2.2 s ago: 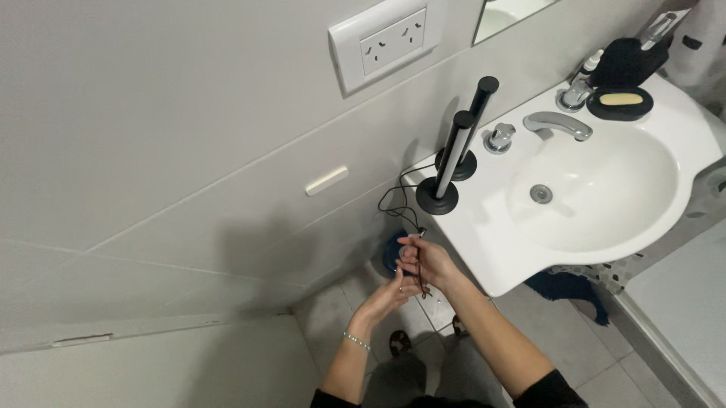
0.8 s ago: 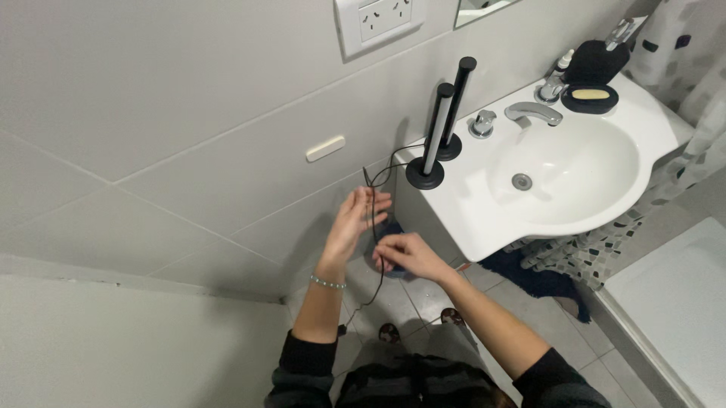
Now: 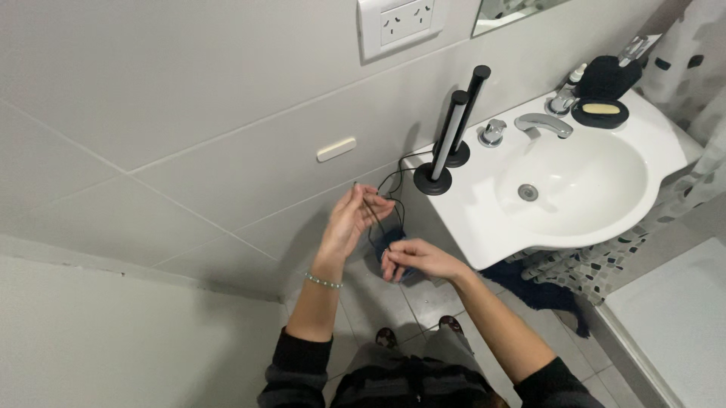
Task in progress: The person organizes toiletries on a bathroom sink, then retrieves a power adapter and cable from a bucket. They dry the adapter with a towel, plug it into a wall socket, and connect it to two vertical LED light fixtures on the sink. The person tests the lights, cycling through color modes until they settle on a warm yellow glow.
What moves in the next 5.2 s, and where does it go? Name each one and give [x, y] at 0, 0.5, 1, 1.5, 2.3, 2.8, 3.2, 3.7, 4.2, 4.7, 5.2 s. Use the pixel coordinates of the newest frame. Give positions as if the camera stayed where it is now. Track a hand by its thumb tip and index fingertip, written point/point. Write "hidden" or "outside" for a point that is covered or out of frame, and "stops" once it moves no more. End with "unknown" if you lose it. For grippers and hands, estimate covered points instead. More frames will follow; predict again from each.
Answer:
black power adapter with cable: [381, 232] [407, 255] [379, 226] [395, 222] [393, 201] [395, 206] [406, 227] [398, 233] [400, 229] [398, 226] [396, 238]
left hand: [360, 186]/[378, 194] [404, 220]/[412, 225] [377, 205]/[382, 210] [385, 196]/[407, 200] [401, 215]/[391, 190] [406, 224]/[395, 195] [421, 245]/[403, 194] [400, 255]/[395, 193] [401, 246]/[396, 207] [402, 254]/[395, 208] [400, 262]/[396, 213]
right hand: [391, 253]/[385, 268] [406, 208]/[390, 227] [398, 244]/[399, 253] [402, 208]/[390, 198] [412, 220]/[408, 193] [417, 214]/[414, 203] [419, 231]/[414, 216] [436, 256]/[422, 245] [416, 260]/[415, 254] [414, 254]/[414, 251] [412, 259]/[405, 249]

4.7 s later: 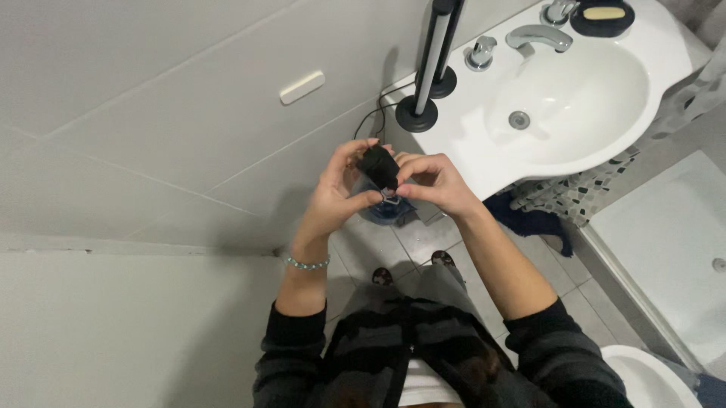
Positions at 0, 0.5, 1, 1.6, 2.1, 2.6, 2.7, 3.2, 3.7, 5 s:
black power adapter with cable: [378, 167] [377, 180] [406, 213] [519, 255] [660, 365] outside outside outside outside hidden
left hand: [385, 197]/[372, 145] [384, 206]/[374, 152] [409, 236]/[413, 194] [507, 269]/[530, 248] [665, 406]/[689, 369] outside outside outside outside outside
right hand: [398, 195]/[398, 192] [396, 200]/[388, 190] [443, 203]/[436, 193] [542, 258]/[533, 246] [664, 365]/[662, 345] outside outside outside outside outside

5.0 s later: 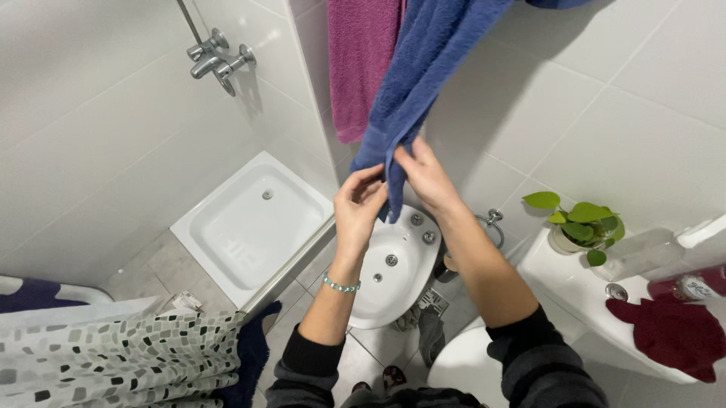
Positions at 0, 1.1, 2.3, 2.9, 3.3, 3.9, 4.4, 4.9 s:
black power adapter with cable: hidden [402, 161] [400, 139] [414, 134] [402, 137] [390, 168] [390, 168] [396, 175]
blue towel: [429, 79] [439, 74] [448, 77] [452, 71] [436, 70] [443, 75] stops
left hand: [387, 185]/[382, 169] [388, 173]/[373, 146] [393, 175]/[389, 171] [397, 155]/[391, 126] [405, 159]/[398, 128] [401, 178]/[391, 156] [396, 172]/[387, 155] [394, 176]/[396, 164]
right hand: [399, 147]/[392, 134] [420, 146]/[401, 142] [410, 166]/[411, 154] [415, 162]/[406, 160] [410, 173]/[402, 161] [411, 164]/[411, 152] [418, 159]/[408, 154] [413, 163]/[412, 159]

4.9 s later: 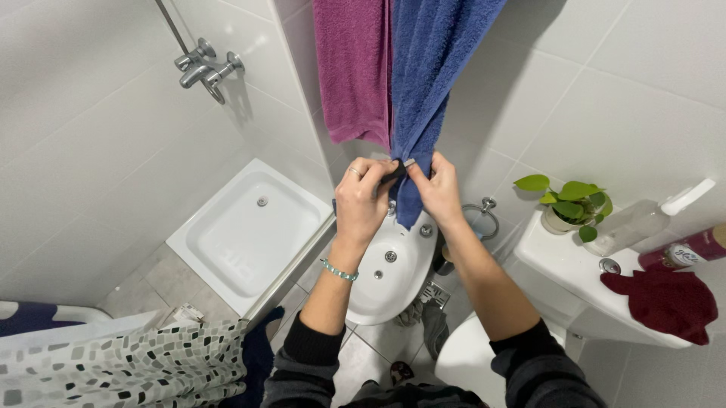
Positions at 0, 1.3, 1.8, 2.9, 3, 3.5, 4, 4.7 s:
black power adapter with cable: [392, 176] [394, 187] [411, 176] [404, 169] [407, 172] [433, 159] [432, 164] [433, 168]
left hand: [391, 176]/[392, 165] [402, 188]/[389, 157] [384, 171]/[380, 159] [390, 181]/[378, 157] [378, 176]/[380, 161] [406, 189]/[409, 176] [406, 176]/[404, 166] [405, 176]/[402, 162]
right hand: [410, 162]/[409, 158] [419, 153]/[411, 139] [434, 149]/[425, 134] [406, 175]/[417, 157] [407, 174]/[411, 163] [428, 162]/[439, 164] [425, 170]/[429, 158] [429, 169]/[430, 164]

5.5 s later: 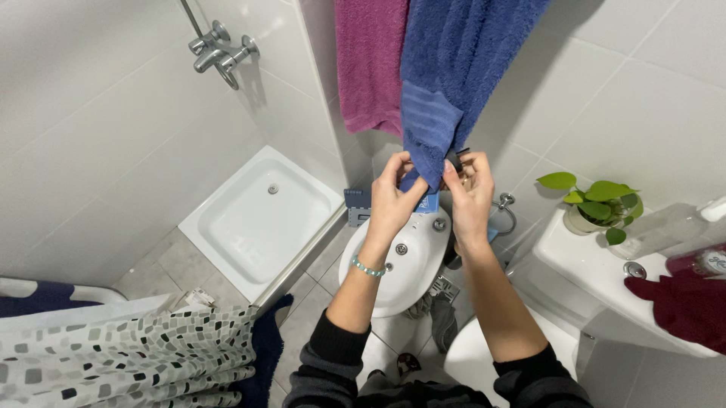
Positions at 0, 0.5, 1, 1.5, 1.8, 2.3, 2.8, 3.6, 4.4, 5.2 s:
black power adapter with cable: [453, 161] [452, 174] [448, 173] [424, 183] [433, 181] [428, 183] [437, 185] [437, 191] [440, 177] [418, 180]
blue towel: [459, 74] [468, 78] [474, 74] [471, 73] [472, 72] [465, 71] [469, 72] [468, 72] [474, 68] [489, 71]
left hand: [426, 174]/[417, 159] [392, 162]/[400, 158] [419, 184]/[422, 167] [408, 164]/[407, 155] [407, 171]/[411, 158] [409, 164]/[407, 148] [396, 171]/[402, 164] [414, 171]/[412, 150] [422, 201]/[425, 172] [420, 185]/[412, 166]
right hand: [448, 163]/[454, 163] [459, 175]/[457, 171] [450, 174]/[454, 165] [432, 180]/[431, 157] [438, 178]/[441, 165] [435, 179]/[431, 169] [441, 189]/[437, 174] [427, 200]/[436, 177] [440, 188]/[447, 171] [433, 174]/[440, 159]

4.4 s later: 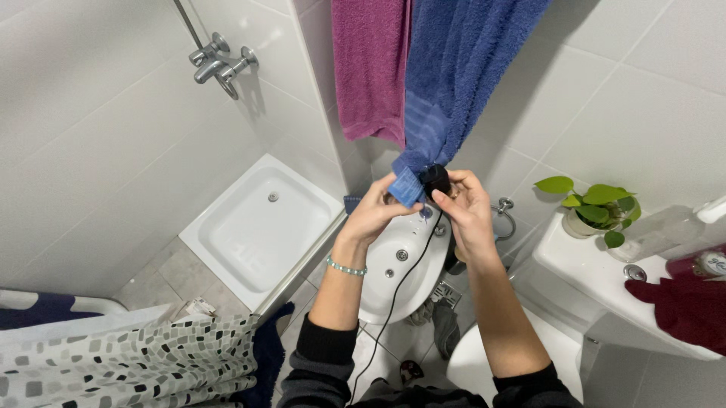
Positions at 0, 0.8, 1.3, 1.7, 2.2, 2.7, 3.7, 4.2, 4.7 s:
black power adapter with cable: [436, 181] [415, 185] [408, 164] [418, 176] [415, 192] [418, 198] [391, 184] [386, 182] [402, 191]
blue towel: [464, 74] [479, 76] [461, 75] [466, 71] [462, 73] [465, 75] [451, 73] [452, 71] [462, 77]
left hand: [419, 206]/[421, 177] [417, 190]/[408, 171] [403, 174]/[399, 163] [419, 191]/[409, 175] [422, 198]/[410, 189] [414, 212]/[406, 193] [398, 192]/[389, 180] [389, 185]/[383, 179] [412, 201]/[403, 194]
right hand: [436, 192]/[443, 175] [429, 178]/[436, 163] [412, 185]/[418, 154] [423, 173]/[428, 152] [450, 152]/[425, 150] [481, 149]/[446, 133] [411, 170]/[412, 150] [402, 193]/[409, 153] [427, 198]/[426, 164]

